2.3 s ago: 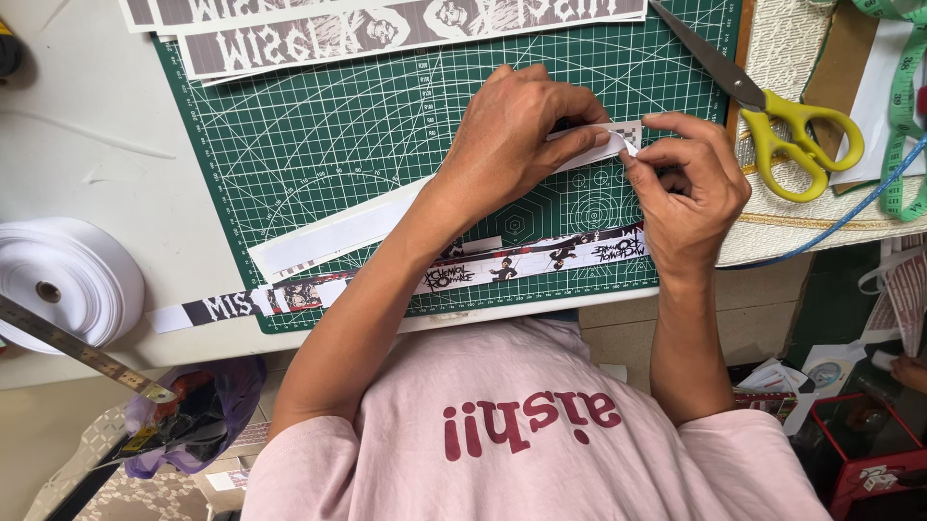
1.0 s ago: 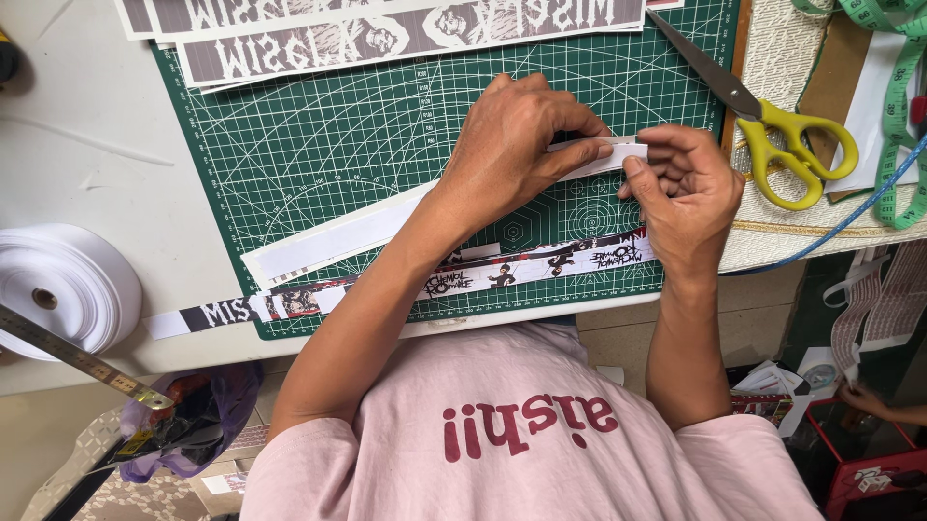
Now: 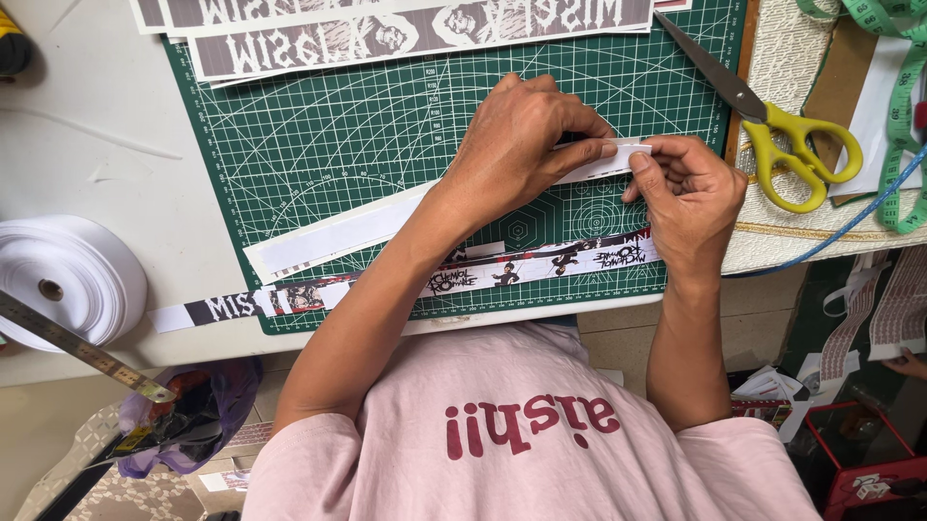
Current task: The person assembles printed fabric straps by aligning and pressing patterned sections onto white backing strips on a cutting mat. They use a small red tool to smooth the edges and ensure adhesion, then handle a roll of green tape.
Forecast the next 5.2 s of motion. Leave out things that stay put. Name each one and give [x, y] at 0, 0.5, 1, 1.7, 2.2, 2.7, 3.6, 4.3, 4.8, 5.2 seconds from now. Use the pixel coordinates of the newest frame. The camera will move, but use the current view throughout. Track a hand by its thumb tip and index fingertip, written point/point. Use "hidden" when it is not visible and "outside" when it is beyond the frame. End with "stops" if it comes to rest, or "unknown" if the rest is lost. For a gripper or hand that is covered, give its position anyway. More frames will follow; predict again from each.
white fabric ribbon with checker and figure print: [408, 214] [410, 210] [576, 162] [529, 203] [490, 175] [418, 176] [416, 182] [401, 165] stops
white paper strip with faded print: [408, 210] [415, 201] [577, 118] [533, 146] [518, 131] [460, 154] [489, 158] stops
left hand: [612, 150]/[603, 139] [612, 158]/[603, 144] [594, 186]/[578, 175] [319, 246]/[314, 240] [265, 222]/[229, 195] [265, 211]/[252, 204] [271, 221]/[249, 189] [274, 222]/[251, 182] [280, 222]/[260, 185] [281, 223]/[258, 184]
right hand: [634, 154]/[637, 145] [627, 153]/[632, 144] [715, 147]/[717, 150] [741, 157]/[739, 154] [709, 144]/[718, 134] [528, 172]/[525, 154] [365, 195]/[333, 184] [370, 200]/[330, 191] stops

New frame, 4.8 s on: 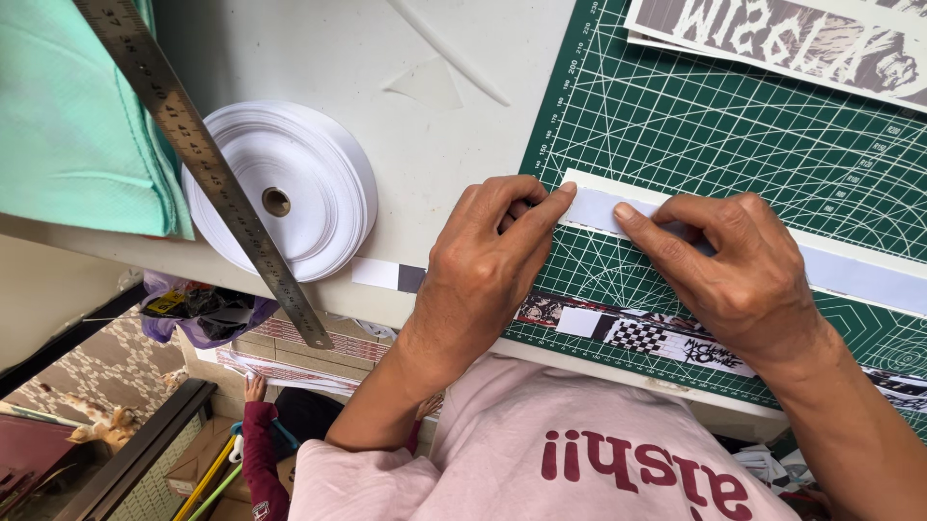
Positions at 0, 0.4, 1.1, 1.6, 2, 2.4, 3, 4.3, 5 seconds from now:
white fabric ribbon with checker and figure print: [823, 268] [820, 264] [823, 269] [823, 265] [823, 256] [817, 254] [811, 260] [806, 261] [801, 253]
left hand: [549, 228]/[571, 185] [548, 229]/[573, 186] [572, 218]/[574, 186] [575, 213]/[575, 196] [580, 218]/[584, 195] [573, 232]/[587, 205] [570, 240]/[581, 209] [561, 233]/[560, 176] [565, 238]/[578, 203]

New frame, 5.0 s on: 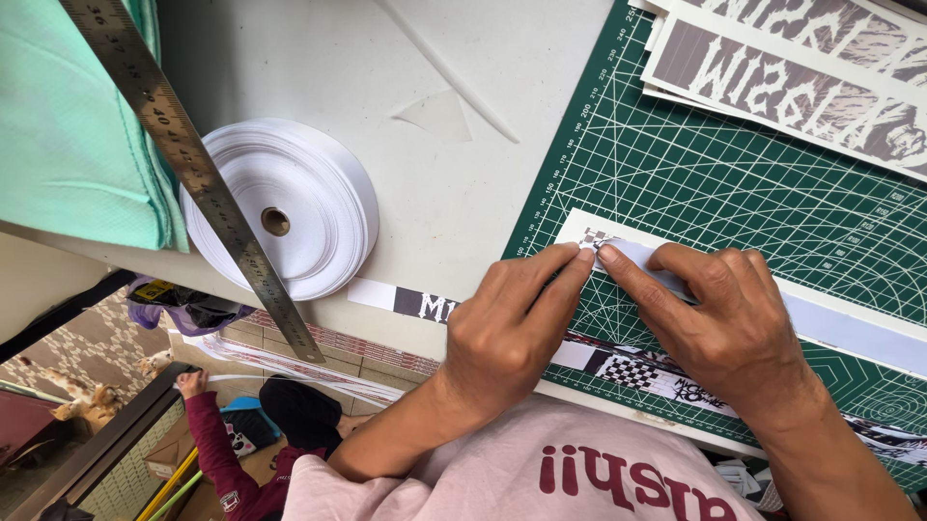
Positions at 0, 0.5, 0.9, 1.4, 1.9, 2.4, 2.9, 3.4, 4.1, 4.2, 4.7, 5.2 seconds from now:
white fabric ribbon with checker and figure print: [808, 317] [810, 318] [813, 320] [811, 318] [816, 322] [818, 323] [820, 325] [821, 326] [820, 326] [821, 326] [834, 335] [859, 355]
left hand: [570, 278]/[587, 247] [582, 267]/[582, 240] [584, 257]/[577, 236] [580, 248]/[571, 234] [580, 249]/[574, 233] [579, 249]/[572, 231] [581, 246]/[571, 231] [579, 245]/[573, 234] [579, 245]/[573, 234] [579, 244]/[573, 235] [554, 269]/[566, 228] [654, 373]/[642, 269]
right hand: [632, 286]/[604, 256] [633, 290]/[603, 259] [632, 295]/[606, 262] [630, 291]/[604, 261] [635, 288]/[619, 249] [633, 287]/[621, 248] [628, 289]/[617, 248] [624, 289]/[615, 249] [625, 290]/[616, 250] [624, 290]/[615, 250] [629, 279]/[621, 240] [680, 276]/[686, 237]

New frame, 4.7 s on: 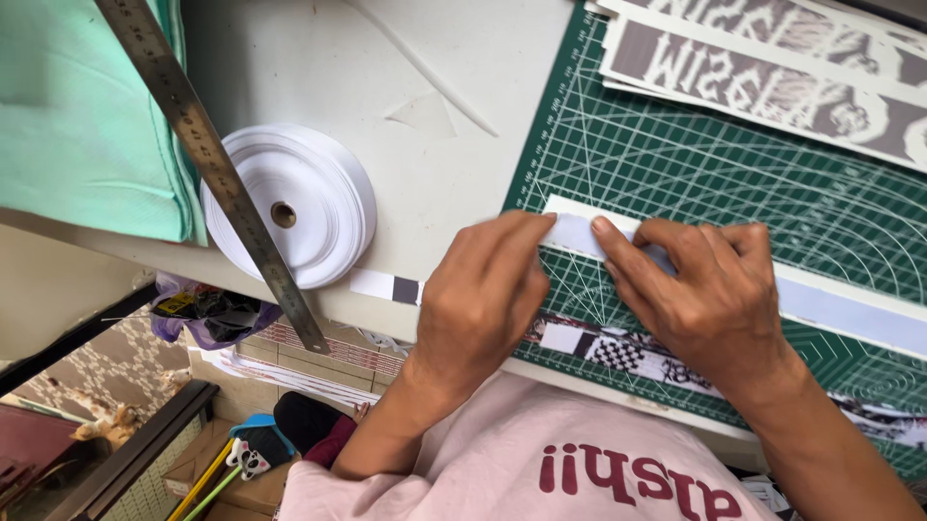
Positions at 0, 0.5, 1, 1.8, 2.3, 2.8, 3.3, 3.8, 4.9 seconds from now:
white fabric ribbon with checker and figure print: [797, 300] [828, 321] [782, 297] [777, 291] [772, 286] [791, 300] [791, 306] [786, 301] [792, 308]
left hand: [534, 252]/[541, 211] [639, 354]/[617, 249] [636, 353]/[619, 254] [617, 356]/[618, 255] [614, 352]/[618, 257] [620, 352]/[627, 258] [618, 364]/[624, 263] [608, 360]/[621, 260] [628, 275]/[639, 259]
right hand: [610, 264]/[599, 225] [653, 255]/[651, 213] outside outside outside outside outside outside outside

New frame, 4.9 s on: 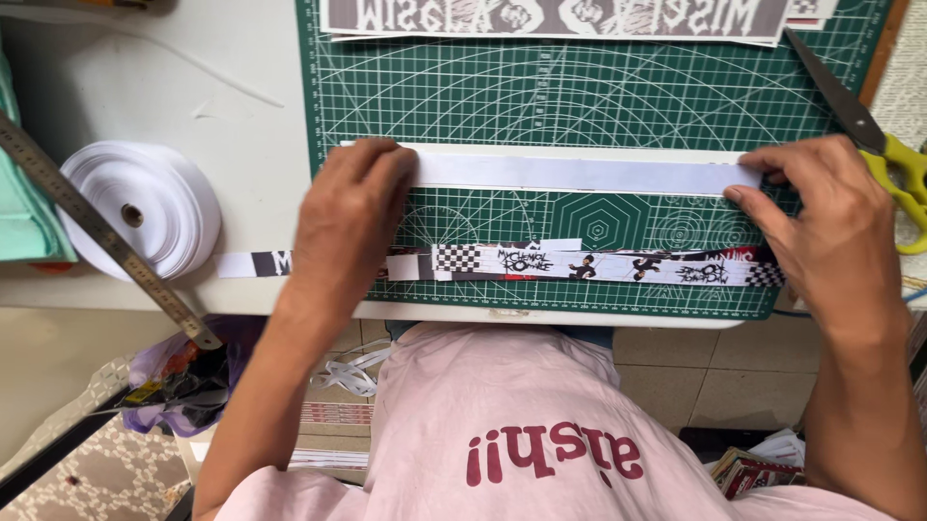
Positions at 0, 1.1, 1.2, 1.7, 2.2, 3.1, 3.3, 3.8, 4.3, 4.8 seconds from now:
white fabric ribbon with checker and figure print: [558, 174] [552, 189] [556, 192] [558, 206] [552, 182] [550, 179] [549, 183] [551, 183] [553, 174] [557, 176]
left hand: [406, 177]/[406, 160] [387, 166]/[396, 159] [392, 182]/[394, 167] [360, 217]/[364, 197] [371, 187]/[365, 167] [376, 179]/[363, 160] [373, 185]/[359, 165] [375, 183]/[359, 164] [378, 174]/[360, 150] [381, 180]/[361, 149]
right hand: [734, 189]/[756, 165] [748, 215]/[755, 205] [759, 233]/[769, 221] [787, 234]/[777, 215] [745, 189]/[765, 172] [737, 189]/[753, 181] [738, 193]/[753, 185] [743, 194]/[761, 177] [745, 183]/[760, 170] [749, 178]/[767, 167]

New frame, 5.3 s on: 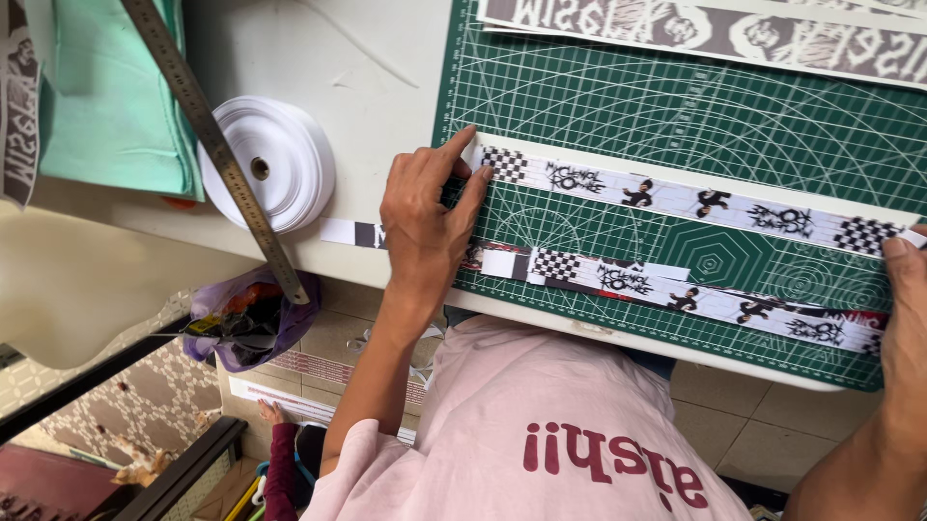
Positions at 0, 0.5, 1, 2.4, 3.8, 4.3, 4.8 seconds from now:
white fabric ribbon with checker and figure print: [678, 200] [670, 203] [676, 201] [678, 202] [675, 184] [656, 185] [661, 184]
left hand: [485, 169]/[470, 128] [573, 301]/[541, 195] [573, 305]/[548, 192] [573, 306]/[550, 192] [595, 243]/[539, 169] [787, 363]/[795, 243] [806, 351]/[805, 232]
right hand: [900, 249]/[894, 248] [771, 247]/[792, 218] [737, 255]/[767, 213] [742, 244]/[765, 210] [870, 244]/[906, 222] [884, 239]/[902, 213] [885, 238]/[905, 219]

